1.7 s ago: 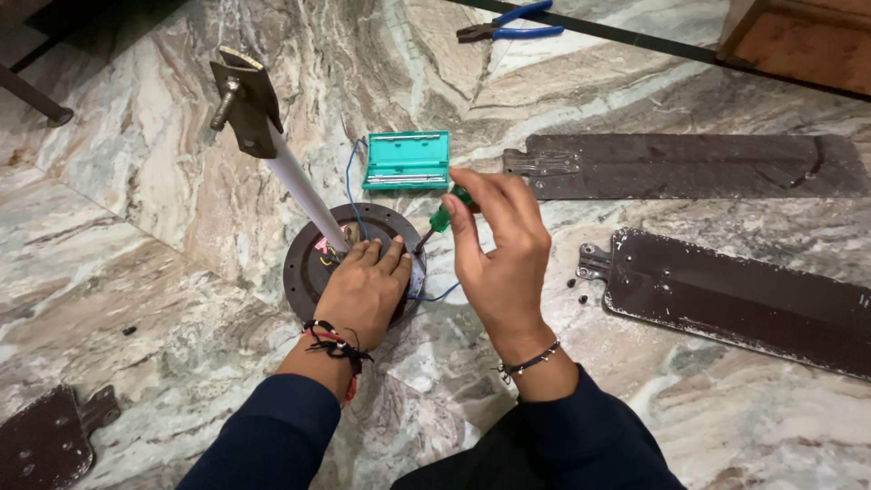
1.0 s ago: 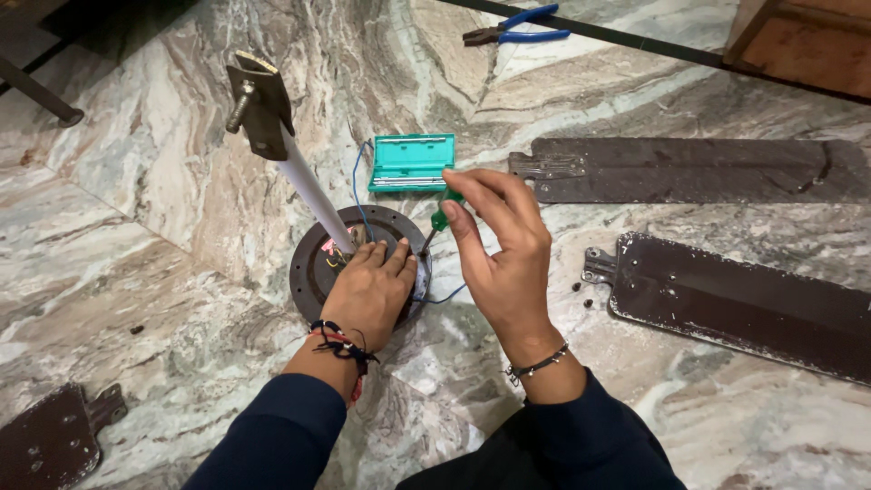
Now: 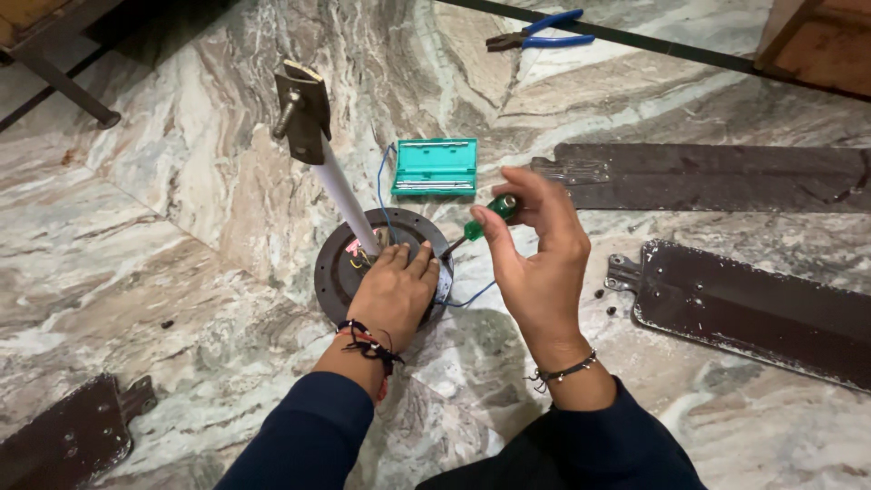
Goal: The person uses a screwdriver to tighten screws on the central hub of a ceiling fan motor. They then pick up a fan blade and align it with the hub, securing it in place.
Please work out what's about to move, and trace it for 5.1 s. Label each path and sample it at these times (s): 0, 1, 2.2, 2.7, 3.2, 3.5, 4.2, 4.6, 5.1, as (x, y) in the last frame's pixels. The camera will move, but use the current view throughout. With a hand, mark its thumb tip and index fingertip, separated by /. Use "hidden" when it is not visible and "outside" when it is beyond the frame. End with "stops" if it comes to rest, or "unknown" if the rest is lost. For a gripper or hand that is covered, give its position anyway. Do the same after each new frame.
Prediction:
right hand: (480, 208)/(506, 173) (489, 205)/(489, 170) (480, 209)/(486, 185) (472, 214)/(477, 188) (486, 211)/(477, 179) (479, 208)/(489, 187) (488, 205)/(486, 183) (478, 210)/(476, 180) (487, 208)/(473, 178)

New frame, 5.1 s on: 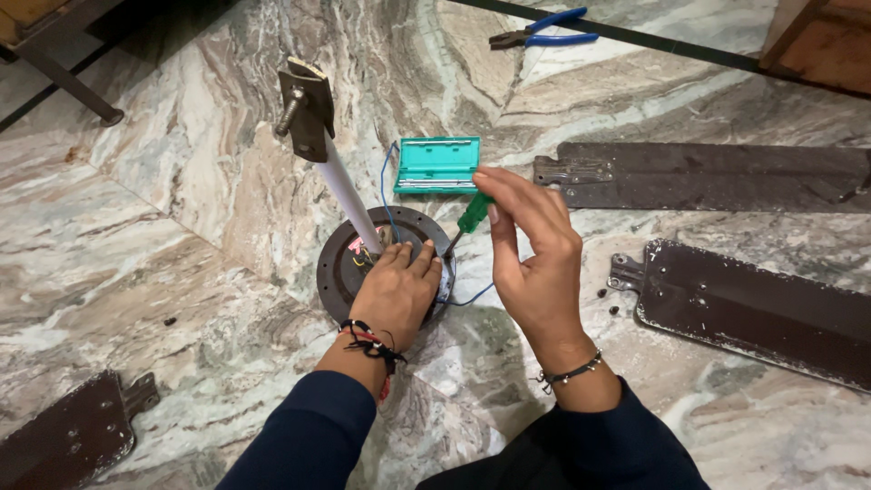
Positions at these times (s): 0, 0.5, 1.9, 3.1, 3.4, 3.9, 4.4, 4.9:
green-handled screwdriver: (468, 222) (466, 229) (483, 223) (485, 434) (485, 434) (485, 434) (485, 434) (493, 416)
left hand: (417, 291)/(434, 254) (417, 292)/(434, 254) (420, 288)/(435, 253) (422, 290)/(437, 253) (418, 300)/(437, 257) (436, 314)/(447, 269) (440, 372)/(443, 350) (452, 397)/(446, 356)
right hand: (491, 206)/(477, 176) (470, 218)/(474, 182) (461, 221)/(480, 194) (466, 359)/(469, 338) (452, 348)/(462, 327) (452, 345)/(463, 325) (456, 386)/(468, 354) (468, 406)/(462, 370)

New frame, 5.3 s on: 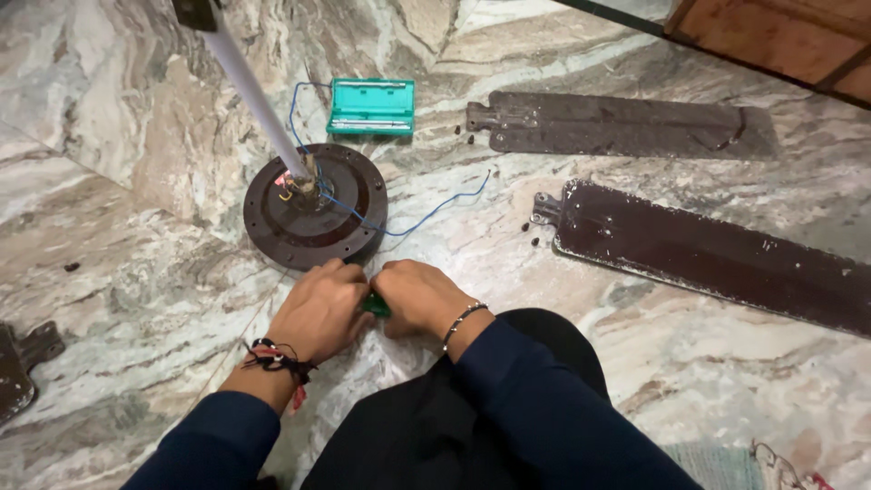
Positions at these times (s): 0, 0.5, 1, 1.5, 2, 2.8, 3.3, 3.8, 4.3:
green-handled screwdriver: (381, 309) (398, 235) (398, 159) (371, 124) (357, 127) (342, 132) (342, 130) (350, 144) (354, 130)
left hand: (368, 320)/(363, 301) (377, 235)/(376, 212) (368, 167)/(377, 134) (361, 262)/(351, 193) (330, 275)/(352, 196) (332, 285)/(354, 197) (331, 282)/(354, 198) stops
right hand: (393, 327)/(389, 304) (394, 248)/(390, 216) (409, 182)/(417, 148) (401, 136)/(417, 104) (396, 139)/(410, 102) (380, 149)/(390, 109) (377, 152)/(384, 111) (361, 165)/(380, 159) (372, 163)/(401, 84)

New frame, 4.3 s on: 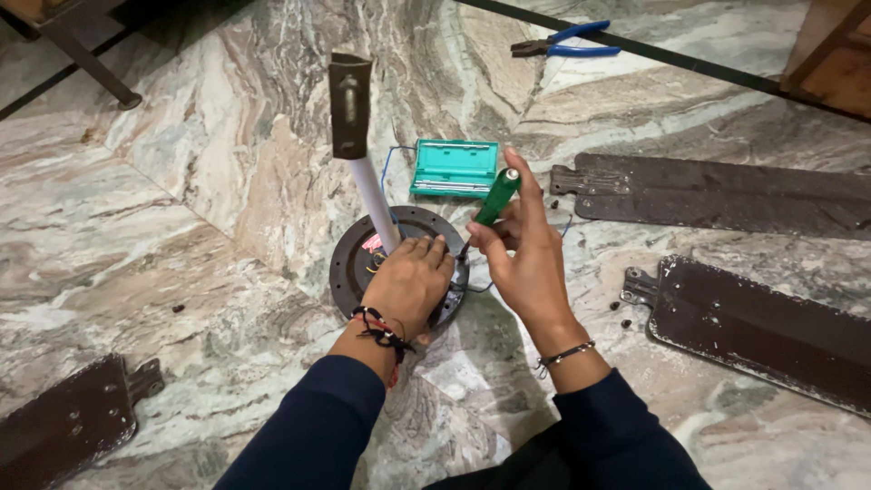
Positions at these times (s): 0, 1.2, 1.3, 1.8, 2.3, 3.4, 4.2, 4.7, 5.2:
green-handled screwdriver: (486, 218) (465, 234) (467, 228) (464, 233) (479, 215) (489, 228) (483, 225) (487, 226) (492, 214)
right hand: (473, 228)/(510, 155) (450, 232)/(468, 209) (452, 235)/(465, 197) (448, 233)/(468, 224) (473, 224)/(480, 209) (467, 229)/(488, 213) (462, 231)/(480, 198) (464, 229)/(485, 218) (480, 217)/(479, 192)

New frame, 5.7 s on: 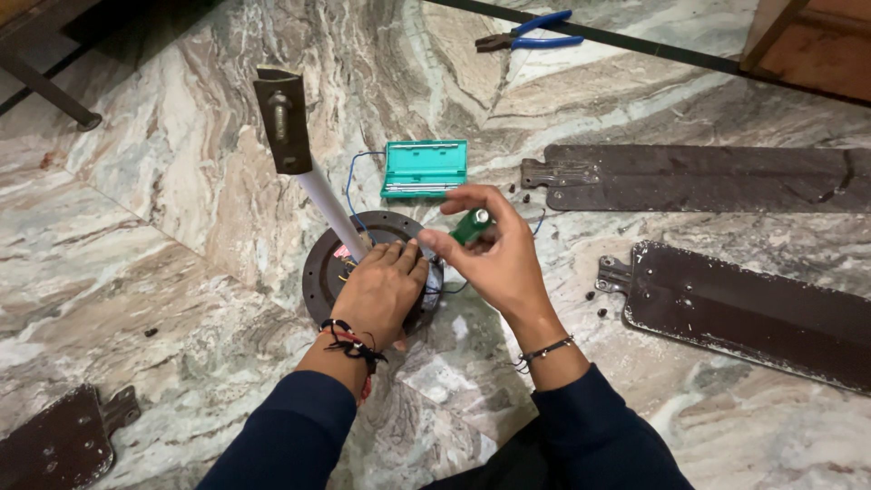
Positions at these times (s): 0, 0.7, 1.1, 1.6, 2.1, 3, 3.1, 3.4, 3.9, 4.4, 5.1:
green-handled screwdriver: (459, 240) (478, 222) (468, 225) (458, 226) (459, 219) stops
right hand: (426, 237)/(449, 197) (463, 215)/(469, 193) (449, 223)/(457, 205) (437, 227)/(440, 214) (442, 219)/(447, 196) (443, 219)/(472, 149) (447, 216)/(471, 147) (452, 211)/(464, 155) (469, 201)/(474, 164) (465, 195)/(482, 167) (452, 194)/(472, 165)

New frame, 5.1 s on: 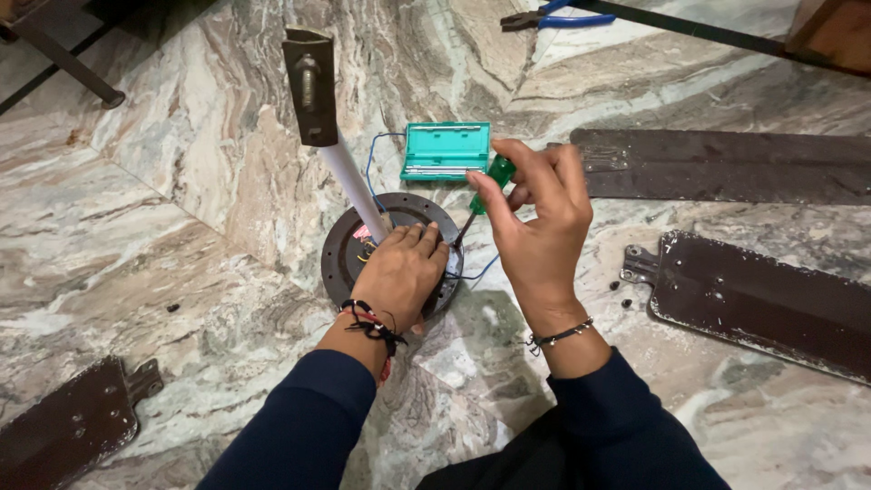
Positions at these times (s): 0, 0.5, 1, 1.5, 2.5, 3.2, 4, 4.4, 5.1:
green-handled screwdriver: (480, 201) (464, 195) (463, 200) (471, 208) (469, 211) (467, 210) (461, 213) (466, 218) (459, 218)
left hand: (409, 326)/(439, 241) (408, 322)/(439, 241) (416, 308)/(441, 238) (410, 321)/(436, 243) (409, 327)/(438, 243) (409, 325)/(438, 243) stops
right hand: (473, 175)/(496, 144) (452, 170)/(462, 137) (451, 201)/(458, 159) (479, 188)/(486, 155) (463, 191)/(487, 157) (466, 187)/(482, 153) (464, 187)/(475, 160) (470, 190)/(484, 165) (458, 198)/(474, 169)

